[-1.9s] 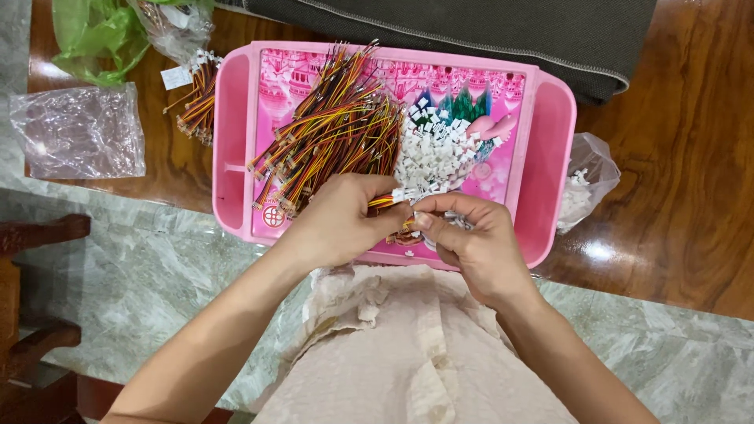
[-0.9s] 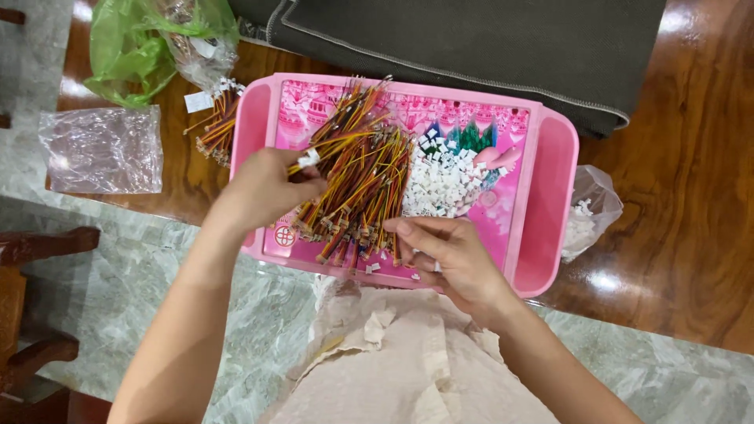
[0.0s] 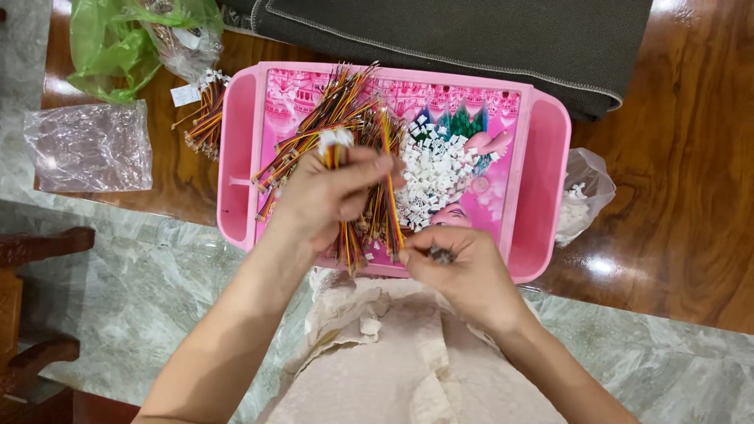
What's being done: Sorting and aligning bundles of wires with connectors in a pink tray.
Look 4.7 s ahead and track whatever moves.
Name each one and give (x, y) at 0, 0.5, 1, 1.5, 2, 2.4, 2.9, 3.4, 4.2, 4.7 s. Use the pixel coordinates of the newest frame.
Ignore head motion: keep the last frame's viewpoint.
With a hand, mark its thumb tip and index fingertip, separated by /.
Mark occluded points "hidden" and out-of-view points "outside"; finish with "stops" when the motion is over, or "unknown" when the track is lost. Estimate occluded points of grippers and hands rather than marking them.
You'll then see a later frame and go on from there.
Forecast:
bundle of wires with white connectors: (337, 171) (383, 215) (383, 217) (379, 213) (371, 212) (376, 223) (376, 226) (377, 215) stops
handful of small white connectors: (442, 253) (451, 255) (463, 257) (475, 248) (485, 241) (478, 255) (482, 260) (491, 263) (494, 261) (486, 258)
red, yellow and black wire lead: (391, 188) (407, 255) (395, 271) (404, 248) (400, 246) (398, 249) (393, 255) (369, 256) (367, 253) hidden
left hand: (389, 160)/(394, 166) (444, 223)/(440, 234) (448, 236)/(443, 241) (440, 221)/(443, 225) (428, 224)/(430, 225) (435, 237)/(440, 232) (436, 241)/(439, 240) (425, 250)/(422, 258) (425, 251)/(425, 251) (415, 237)/(413, 244)
right hand: (402, 256)/(396, 248) (441, 198)/(432, 191) (437, 191)/(432, 199) (447, 191)/(439, 203) (467, 218)/(450, 198) (446, 227)/(437, 209) (444, 232)/(438, 219) (448, 239)/(437, 226) (447, 239)/(438, 223) (438, 237)/(432, 223)

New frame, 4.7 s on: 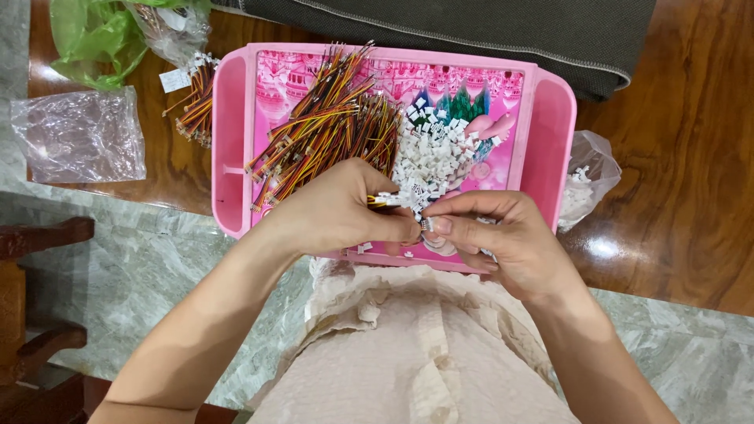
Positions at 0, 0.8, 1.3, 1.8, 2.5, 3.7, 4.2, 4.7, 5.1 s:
bundle of wires with white connectors: (375, 201) (376, 201) (370, 201) (387, 212) (387, 209) (230, 112) (337, 172) (377, 199) (364, 196)
handful of small white connectors: (487, 250) (473, 220) (471, 216) (472, 215) (470, 219) (444, 240) hidden hidden hidden
red, yellow and black wire lead: hidden hidden hidden hidden hidden hidden (389, 176) (395, 240) (384, 239)
left hand: (412, 229)/(411, 235) (408, 217)/(403, 232) (410, 211)/(413, 222) (401, 218)/(416, 206) (403, 218)/(409, 208) (284, 132)/(274, 131) (390, 178)/(385, 175) (444, 205)/(443, 196) (434, 200)/(429, 210)
right hand: (437, 228)/(430, 213) (433, 214)/(431, 199) (432, 213)/(427, 198) (433, 215)/(427, 199) (433, 207)/(427, 193) (413, 187)/(398, 189) (377, 233)/(374, 234) (453, 188)/(446, 182) (452, 180)/(436, 193)

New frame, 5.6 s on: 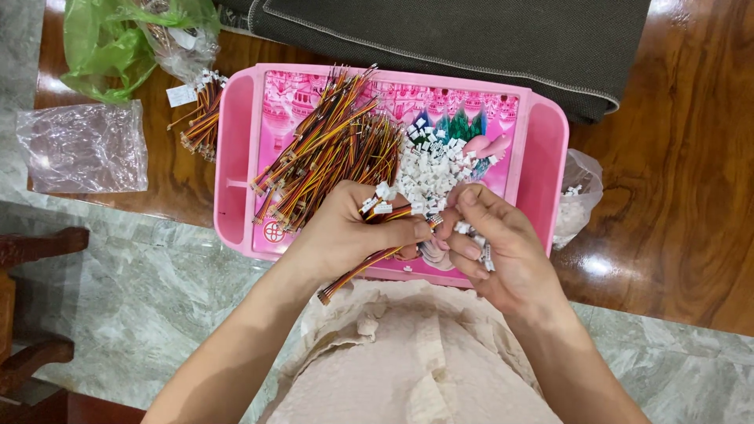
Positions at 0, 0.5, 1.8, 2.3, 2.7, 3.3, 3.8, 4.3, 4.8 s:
bundle of wires with white connectors: (372, 212) (381, 217) (382, 214) (384, 214) (393, 222) (390, 210) (390, 215) (258, 131) (247, 122)
handful of small white connectors: (475, 241) (470, 265) (482, 235) (477, 235) (474, 236) (466, 229) (458, 228) (464, 234) (456, 231)
red, yellow and black wire lead: (377, 257) (377, 262) (356, 262) (354, 259) hidden hidden hidden hidden hidden
left hand: (429, 234)/(423, 236) (432, 245)/(429, 246) (421, 250)/(409, 255) (418, 249)/(406, 254) (413, 236)/(408, 243) (412, 222)/(411, 233) (405, 223)/(414, 215) (286, 137)/(270, 131) (284, 140)/(275, 146)
right hand: (466, 195)/(446, 199) (442, 215)/(432, 220) (446, 239)/(439, 221) (439, 245)/(434, 232) (437, 238)/(437, 225) (432, 227)/(429, 215) (426, 224)/(423, 215) (455, 185)/(431, 196) (409, 197)/(392, 198)

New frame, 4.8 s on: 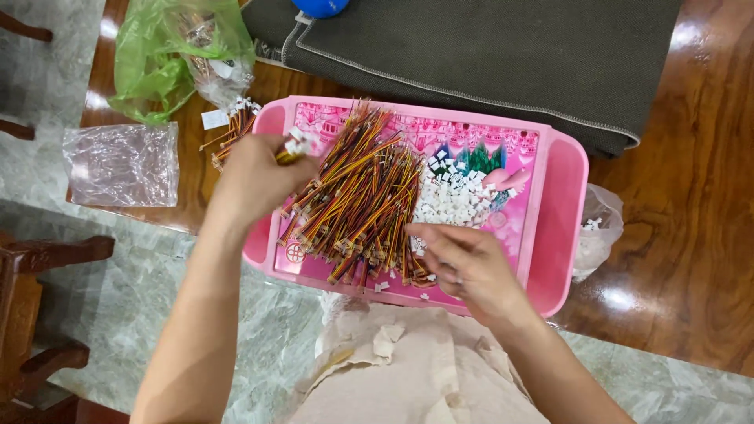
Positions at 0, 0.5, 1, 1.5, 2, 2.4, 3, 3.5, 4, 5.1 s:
bundle of wires with white connectors: (283, 154) (362, 221) (386, 242) (381, 194) (412, 247) (411, 248) (423, 267) (414, 259) (412, 253) (403, 252)
handful of small white connectors: (477, 266) (468, 263) (460, 260) hidden hidden hidden hidden hidden hidden (489, 280)
red, yellow and black wire lead: hidden (456, 178) (475, 193) (420, 236) (417, 294) (416, 295) (429, 264) (421, 284) (405, 292) (408, 287)
left hand: (316, 171)/(306, 176) (405, 221)/(400, 207) (427, 235)/(425, 238) (435, 188)/(436, 192) (467, 263)/(465, 265) (460, 264)/(466, 263) (455, 267)/(448, 251) (451, 266)/(442, 271) (456, 264)/(444, 279) (451, 272)/(448, 278)
right hand: (431, 231)/(414, 229) (406, 240)/(399, 225) (418, 250)/(410, 242) (414, 307)/(403, 305) (485, 229)/(482, 226) (476, 226)/(468, 232) (478, 240)/(469, 230) (475, 242)/(463, 230) (473, 230)/(462, 231) (480, 234)/(463, 244)

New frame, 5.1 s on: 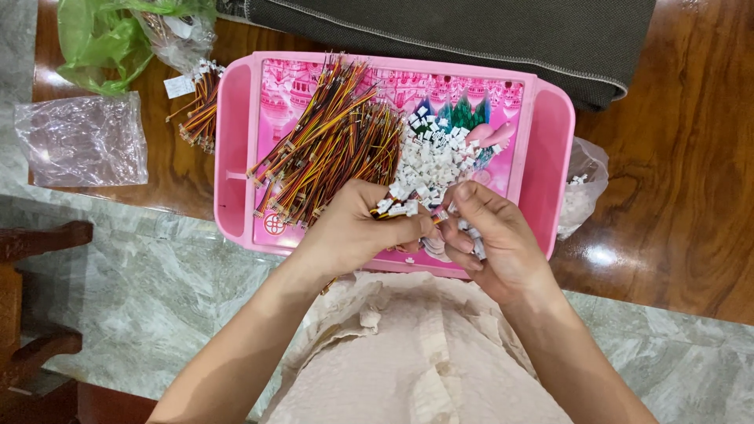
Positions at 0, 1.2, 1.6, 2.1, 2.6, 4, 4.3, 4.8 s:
bundle of wires with white connectors: (379, 211) (383, 220) (383, 209) (384, 205) (393, 207) (255, 127) (245, 156) (227, 160)
handful of small white connectors: (471, 236) (476, 232) (487, 239) (489, 233) (484, 219) (502, 237) (480, 235) hidden
left hand: (431, 229)/(428, 235) (431, 243)/(422, 253) (429, 238)/(414, 249) (427, 239)/(415, 249) (423, 236)/(412, 242) (297, 125)/(308, 143) (268, 163)/(257, 152) (271, 160)/(273, 171)
right hand: (461, 188)/(444, 200) (442, 227)/(434, 213) (452, 226)/(441, 212) (452, 226)/(445, 212) (446, 220)/(442, 210) (475, 192)/(465, 177) (459, 181)/(442, 188) (377, 213)/(364, 216)

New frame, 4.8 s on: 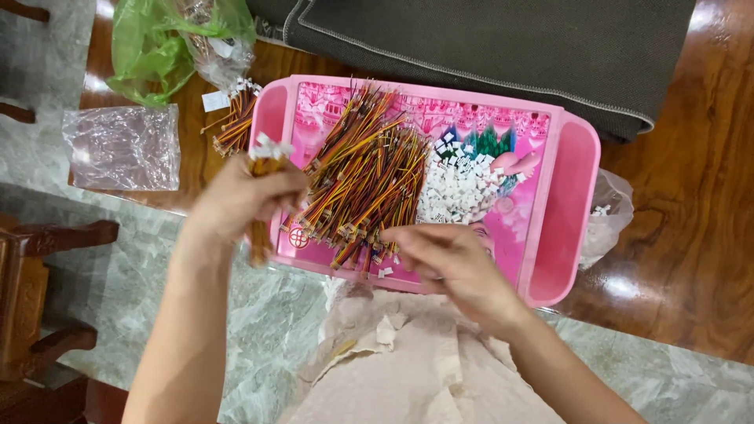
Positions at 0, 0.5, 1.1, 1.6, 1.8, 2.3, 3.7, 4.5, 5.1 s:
bundle of wires with white connectors: (264, 177) (363, 222) (402, 230) (392, 228) (393, 241) (391, 239) (405, 229) (394, 225) (324, 201)
handful of small white connectors: hidden hidden hidden (490, 259) (491, 270) (498, 284) (490, 258) (484, 246) (470, 271)
red, yellow and black wire lead: hidden (408, 170) (417, 276) (401, 267) (399, 278) (375, 282) hidden hidden hidden
left hand: (304, 179)/(305, 189) (414, 232)/(411, 222) (454, 252)/(448, 253) (452, 240)/(454, 238) (454, 257)/(453, 255) (447, 278)/(440, 270) (430, 248)/(420, 256) (422, 241)/(419, 253) (342, 223)/(328, 214)
right hand: (404, 236)/(389, 237) (396, 245)/(400, 247) (461, 219)/(448, 217) (479, 240)/(445, 204) (465, 240)/(456, 222) (458, 256)/(448, 239) (448, 254)/(449, 241) (445, 240)/(444, 227) (444, 227)/(430, 228)

